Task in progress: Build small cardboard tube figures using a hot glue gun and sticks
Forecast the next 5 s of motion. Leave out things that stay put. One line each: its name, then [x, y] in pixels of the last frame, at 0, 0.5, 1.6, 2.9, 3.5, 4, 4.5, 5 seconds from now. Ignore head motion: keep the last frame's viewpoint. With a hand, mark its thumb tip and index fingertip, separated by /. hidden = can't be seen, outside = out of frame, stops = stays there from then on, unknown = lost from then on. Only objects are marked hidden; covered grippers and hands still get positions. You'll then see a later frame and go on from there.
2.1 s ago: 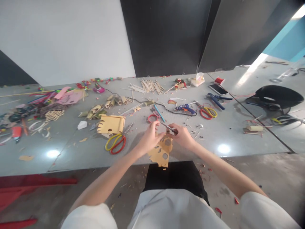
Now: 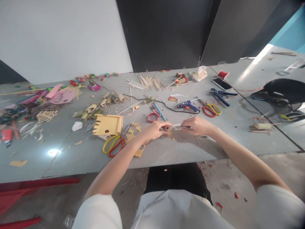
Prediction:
slim metal craft knife: [182, 128] [178, 139] [177, 141] [177, 132] stops
right hand: [182, 130]/[181, 130] [182, 137]/[175, 135] [181, 139]/[170, 137] [181, 133]/[178, 133] [181, 133]/[179, 134] [181, 133]/[178, 133] [181, 134]/[178, 135] [182, 134]/[181, 135]

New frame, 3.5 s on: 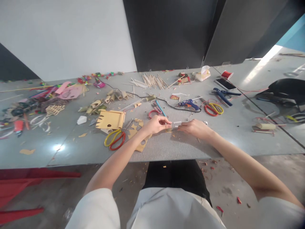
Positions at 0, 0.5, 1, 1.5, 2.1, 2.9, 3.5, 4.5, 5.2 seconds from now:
slim metal craft knife: [177, 128] [177, 129] [177, 129] [179, 130] [176, 130] [175, 130] [177, 130] [178, 128] [174, 120]
left hand: [172, 127]/[171, 125] [171, 127]/[172, 125] [171, 126]/[172, 125] [171, 127]/[172, 125] [172, 128]/[172, 125] [173, 128]/[171, 125] [172, 128]/[171, 125] [172, 127]/[171, 125] [172, 127]/[168, 116]
right hand: [181, 130]/[179, 131] [181, 130]/[178, 130] [182, 130]/[178, 132] [182, 130]/[182, 132] [179, 131]/[176, 131] [178, 133]/[175, 131] [180, 131]/[180, 132] [181, 131]/[179, 129] [170, 128]/[168, 124]

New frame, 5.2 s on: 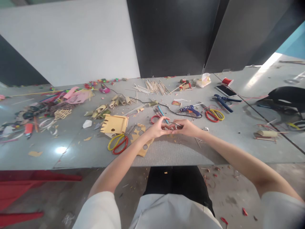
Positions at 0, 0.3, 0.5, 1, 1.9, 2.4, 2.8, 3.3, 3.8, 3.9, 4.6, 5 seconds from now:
slim metal craft knife: [175, 125] [176, 126] [176, 126] [182, 124] [181, 133] [182, 133] [183, 132] [185, 130] [177, 141] [177, 140] [179, 134] [182, 137]
small cardboard tube piece: [170, 129] [171, 129] [171, 130] [175, 129] [176, 129] [176, 129] [175, 129] [175, 129] [174, 130] stops
left hand: [173, 132]/[170, 121] [173, 133]/[171, 121] [172, 125]/[174, 122] [174, 118]/[176, 124] [173, 129]/[181, 127] [173, 129]/[181, 127] [173, 129]/[181, 126] [173, 128]/[180, 125] [176, 125]/[179, 122] [176, 125]/[179, 122] [179, 125]/[181, 119] [177, 118]/[181, 114]
right hand: [172, 133]/[170, 130] [171, 132]/[170, 131] [171, 133]/[170, 130] [177, 130]/[175, 126] [180, 133]/[181, 134] [181, 134]/[181, 135] [184, 133]/[186, 134] [184, 133]/[184, 132] [180, 139]/[173, 137] [180, 138]/[174, 137] [179, 133]/[176, 134] [178, 133]/[173, 131]

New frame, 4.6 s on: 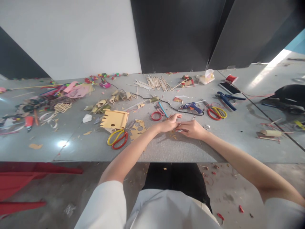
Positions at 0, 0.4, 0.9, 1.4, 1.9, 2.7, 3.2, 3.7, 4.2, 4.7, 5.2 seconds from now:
slim metal craft knife: [180, 131] [183, 134] [183, 135] [182, 137] [177, 136] [177, 137] [176, 131] stops
left hand: [181, 122]/[183, 116] [179, 115]/[183, 111] [174, 113]/[182, 112] [175, 115]/[179, 116] [177, 120]/[179, 117] [182, 121]/[180, 114] [180, 116]/[179, 114] [176, 112]/[180, 116] [163, 106]/[172, 112] [171, 111]/[172, 113] [171, 112]/[172, 113]
right hand: [179, 130]/[177, 131] [179, 130]/[173, 127] [180, 130]/[173, 128] [181, 130]/[173, 127] [177, 133]/[174, 130] [177, 134]/[175, 135] [173, 132]/[174, 129] [172, 131]/[173, 129] stops

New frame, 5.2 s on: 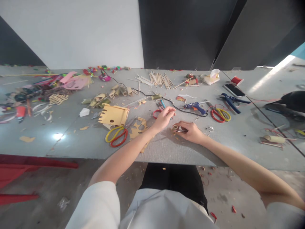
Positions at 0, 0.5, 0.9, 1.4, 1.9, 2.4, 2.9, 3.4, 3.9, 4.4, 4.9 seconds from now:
slim metal craft knife: [181, 130] [180, 131] [181, 130] [186, 129] [184, 129] [185, 128] [185, 127] [189, 126] [199, 123] [187, 133] [186, 135]
left hand: [174, 111]/[176, 112] [178, 122]/[178, 117] [179, 127]/[178, 122] [180, 127]/[177, 122] [180, 127]/[180, 123] [181, 128]/[179, 123] [181, 128]/[180, 123] [181, 128]/[179, 123] [181, 128]/[178, 124] [181, 128]/[176, 125] [180, 129]/[175, 127]
right hand: [176, 132]/[174, 128] [175, 133]/[174, 130] [176, 134]/[177, 130] [188, 129]/[186, 131] [186, 129]/[182, 132] [187, 128]/[186, 132] [188, 127]/[187, 131] [193, 126]/[191, 130] [194, 125]/[193, 124] [183, 130]/[178, 129] [182, 132]/[177, 130]

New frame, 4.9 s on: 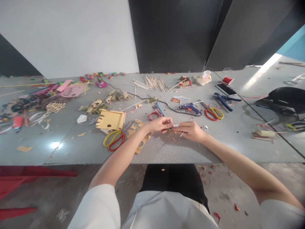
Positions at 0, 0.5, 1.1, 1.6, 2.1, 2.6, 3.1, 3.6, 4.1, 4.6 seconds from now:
slim metal craft knife: [182, 135] [180, 130] [178, 126] [178, 125] [179, 125] [184, 124] [180, 125] [177, 125] [178, 125] [183, 124]
left hand: [175, 129]/[171, 127] [174, 133]/[171, 128] [173, 133]/[172, 129] [171, 132]/[172, 129] [171, 133]/[171, 129] [172, 133]/[172, 129] [169, 130]/[174, 130] [166, 129]/[173, 130] stops
right hand: [177, 132]/[173, 131] [181, 134]/[179, 129] [179, 129]/[180, 130] [179, 128]/[180, 129] [183, 125]/[183, 129] [187, 122]/[187, 126] [184, 124]/[182, 127] [178, 128]/[179, 130] [182, 126]/[182, 129] [188, 122]/[186, 126]

